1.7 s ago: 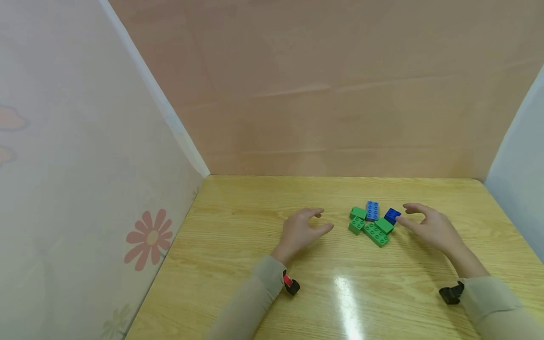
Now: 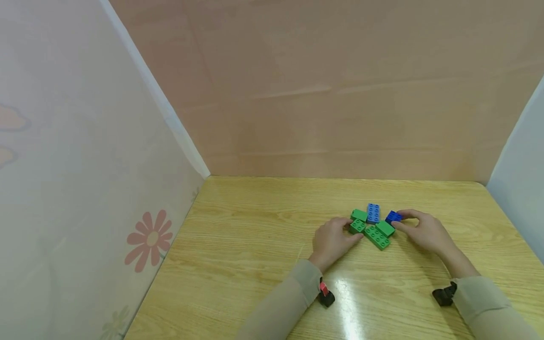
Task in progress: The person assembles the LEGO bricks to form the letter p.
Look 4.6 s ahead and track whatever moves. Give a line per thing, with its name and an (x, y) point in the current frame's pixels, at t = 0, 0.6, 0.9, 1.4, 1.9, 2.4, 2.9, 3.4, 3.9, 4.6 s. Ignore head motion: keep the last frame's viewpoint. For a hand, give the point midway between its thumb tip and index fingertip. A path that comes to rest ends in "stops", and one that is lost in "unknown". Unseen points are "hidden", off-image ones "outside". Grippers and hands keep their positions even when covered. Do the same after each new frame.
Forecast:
green square brick: (358, 227) (358, 227) (357, 227) (356, 226) (351, 228) (342, 230) (336, 232) stops
dark blue square brick: (394, 217) (393, 218) (394, 217) (394, 214) (389, 214) (377, 215) (372, 216) (364, 218) (355, 220) (346, 225)
left hand: (366, 232) (365, 231) (365, 230) (363, 230) (358, 230) (349, 233) (341, 234) stops
right hand: (403, 219) (403, 218) (404, 217) (403, 215) (398, 214) (388, 216) (379, 217) (371, 218) (362, 223) (353, 227)

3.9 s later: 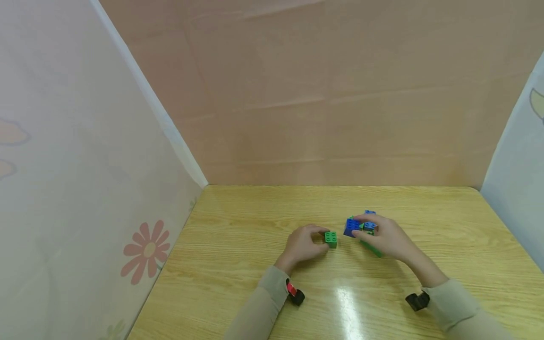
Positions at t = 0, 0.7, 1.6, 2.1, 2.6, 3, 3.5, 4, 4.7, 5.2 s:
dark blue square brick: (352, 227) (343, 231) (336, 232) stops
right hand: (359, 229) (350, 233) (342, 233) stops

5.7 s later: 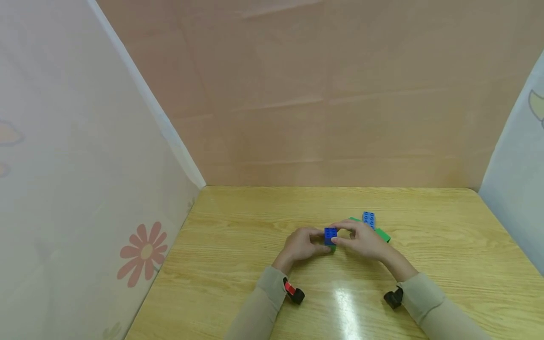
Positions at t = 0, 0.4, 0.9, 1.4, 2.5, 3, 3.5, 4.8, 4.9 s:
long flat green brick: hidden hidden (371, 246) (371, 246) (372, 245) (372, 246) (371, 242) (342, 228) (341, 229)
right hand: (336, 237) (346, 231) (370, 233) (382, 244) (381, 251) (381, 252) (381, 245) (355, 233) (354, 233)

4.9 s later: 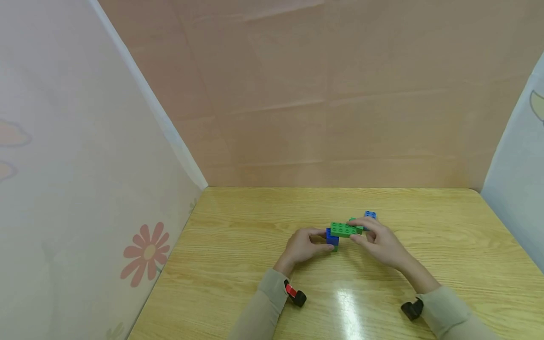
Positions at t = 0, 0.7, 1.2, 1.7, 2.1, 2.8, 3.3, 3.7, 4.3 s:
right hand: (356, 234) (351, 234) (350, 234) (351, 234) (359, 230) (374, 227) (382, 225) (383, 227) (383, 233)

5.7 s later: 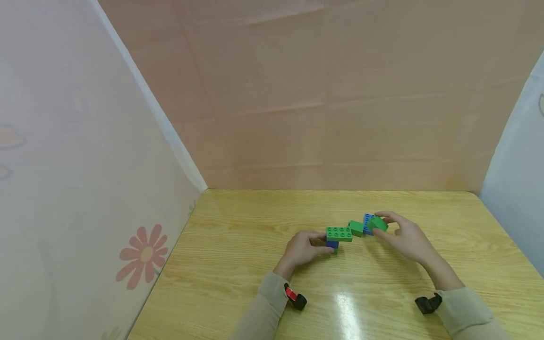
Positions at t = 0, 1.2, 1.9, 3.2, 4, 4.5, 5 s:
green square brick: (377, 225) (354, 220) (341, 222) (333, 227) stops
right hand: (381, 223) (360, 222) (350, 223) (340, 228) (339, 231) (349, 222) (377, 212)

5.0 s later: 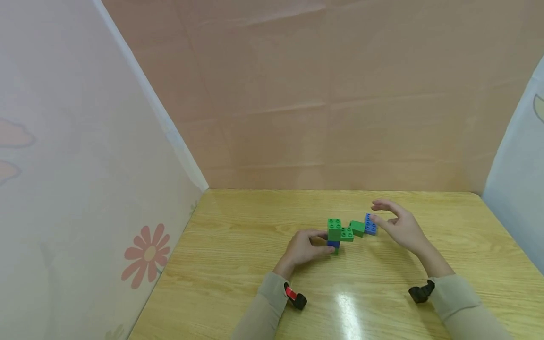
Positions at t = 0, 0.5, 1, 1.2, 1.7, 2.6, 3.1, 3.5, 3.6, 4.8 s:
right hand: (378, 212) (367, 225) (361, 229) (361, 230) (360, 227) (362, 222) (363, 221) (364, 219) (364, 219) (362, 226)

